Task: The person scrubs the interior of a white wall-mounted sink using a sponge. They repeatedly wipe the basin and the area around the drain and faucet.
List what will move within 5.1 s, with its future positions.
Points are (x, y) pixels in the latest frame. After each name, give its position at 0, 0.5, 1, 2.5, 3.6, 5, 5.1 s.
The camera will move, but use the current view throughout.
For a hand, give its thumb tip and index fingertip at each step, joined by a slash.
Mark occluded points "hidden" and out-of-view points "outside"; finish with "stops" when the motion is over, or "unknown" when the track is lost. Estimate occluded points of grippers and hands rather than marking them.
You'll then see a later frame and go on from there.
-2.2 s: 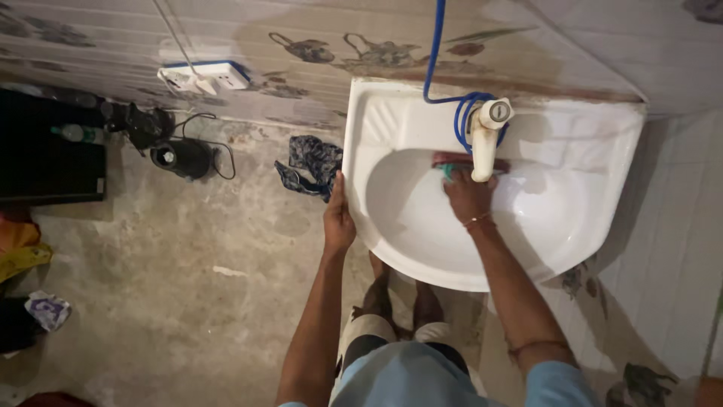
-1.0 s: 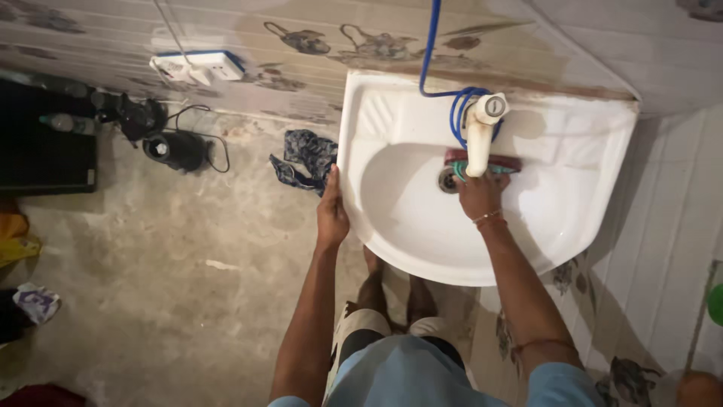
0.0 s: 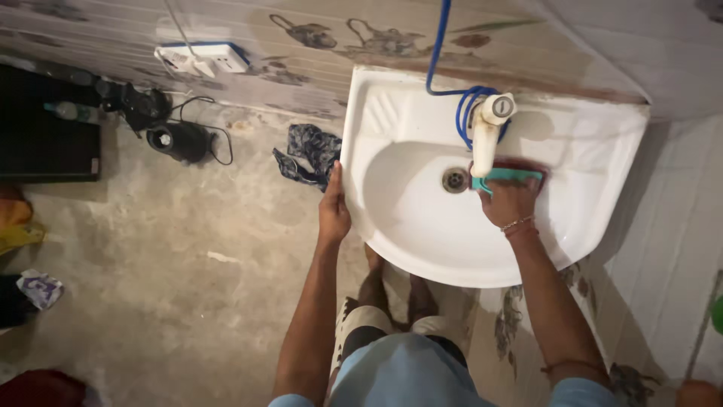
teal and maroon scrub sponge with handle: (508, 177) (454, 188) (453, 205) (478, 194) (475, 194) (452, 203) (445, 202)
right hand: (481, 192)/(487, 188) (446, 184)/(455, 178) (445, 196)/(455, 193) (450, 194)/(458, 190) (447, 195)/(460, 197) (443, 185)/(453, 182) (447, 180)/(456, 173)

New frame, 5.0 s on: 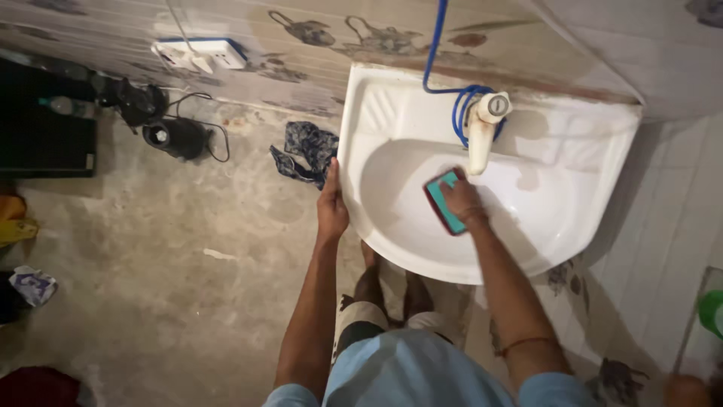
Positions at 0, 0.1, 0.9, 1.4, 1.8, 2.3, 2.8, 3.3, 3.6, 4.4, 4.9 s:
teal and maroon scrub sponge with handle: (450, 201) (443, 201) (519, 176) (456, 158) (460, 158) (489, 165) (420, 161) (403, 208) (488, 225) (420, 194) (485, 214)
right hand: (441, 183)/(451, 180) (445, 178)/(454, 172) (533, 185)/(523, 184) (470, 162)/(465, 155) (474, 163)/(472, 156) (501, 164)/(501, 157) (427, 161)/(429, 160) (397, 196)/(404, 185) (469, 221)/(474, 214) (403, 196)/(410, 189) (473, 225)/(469, 213)

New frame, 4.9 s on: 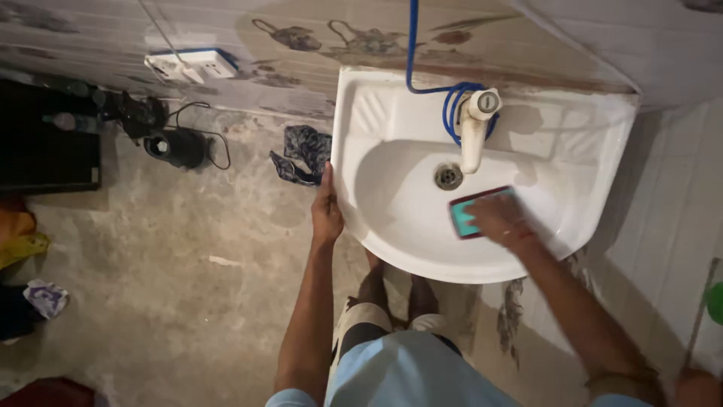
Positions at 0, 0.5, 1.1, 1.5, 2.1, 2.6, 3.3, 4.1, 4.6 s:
teal and maroon scrub sponge with handle: (483, 213) (446, 222) (426, 231) (523, 207) (381, 190) (475, 233) (383, 186) (540, 184) (446, 230)
right hand: (472, 224)/(468, 213) (434, 228)/(428, 214) (415, 224)/(412, 208) (502, 217)/(497, 214) (379, 182)/(385, 171) (457, 235)/(461, 228) (383, 167)/(390, 171) (509, 194)/(513, 195) (426, 227)/(437, 224)

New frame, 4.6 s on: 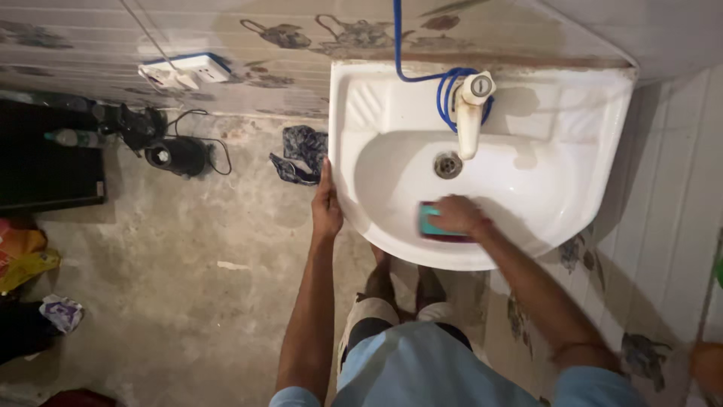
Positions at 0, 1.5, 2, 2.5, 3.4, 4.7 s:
teal and maroon scrub sponge with handle: (448, 222) (393, 210) (513, 214) (396, 209) (461, 199) (453, 183)
right hand: (429, 220)/(440, 216) (383, 196)/(388, 189) (489, 223)/(491, 215) (392, 205)/(394, 195) (448, 186)/(453, 181) (441, 167)/(448, 167)

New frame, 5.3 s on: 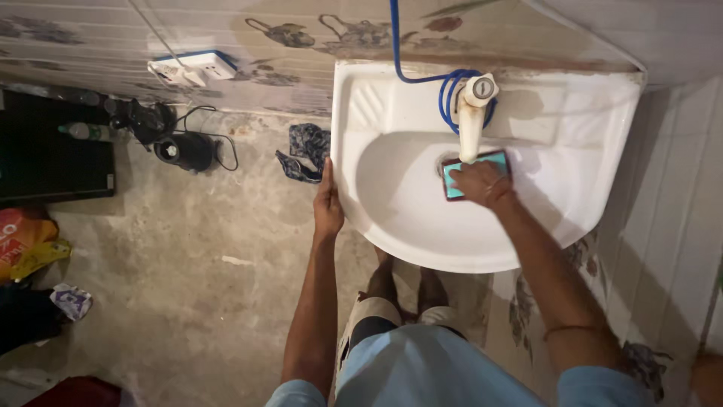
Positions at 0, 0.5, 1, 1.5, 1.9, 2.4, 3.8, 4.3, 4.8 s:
teal and maroon scrub sponge with handle: (477, 175) (434, 185) (514, 171) (442, 146) (465, 149) (510, 154) (544, 112) (540, 118) (547, 119)
right hand: (453, 185)/(460, 177) (437, 166)/(436, 174) (483, 188)/(493, 181) (424, 168)/(428, 155) (446, 166)/(450, 165) (476, 171)/(479, 166) (541, 95)/(548, 115) (535, 97)/(545, 118) (541, 99)/(552, 120)

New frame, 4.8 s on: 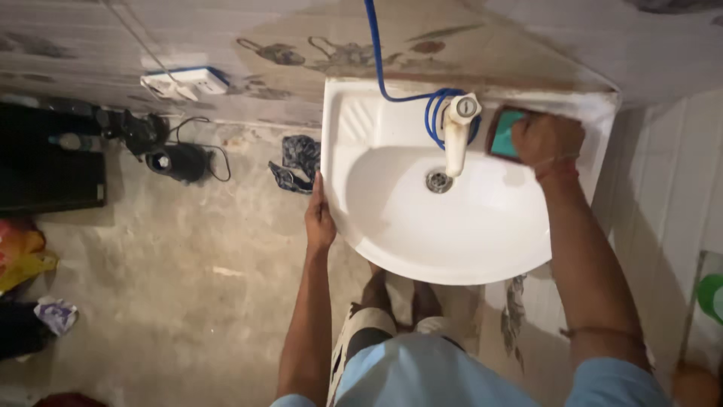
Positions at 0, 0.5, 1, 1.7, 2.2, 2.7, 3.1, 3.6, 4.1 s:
teal and maroon scrub sponge with handle: (531, 137) (550, 139) (555, 143) (570, 197) (564, 173) (568, 177) (570, 149) (569, 148) (572, 200)
right hand: (526, 118)/(536, 138) (549, 121)/(561, 144) (550, 131)/(559, 146) (558, 178)/(577, 177) (563, 150)/(578, 155) (566, 149)/(583, 158) (573, 122)/(584, 138) (571, 125)/(584, 139) (565, 176)/(581, 183)

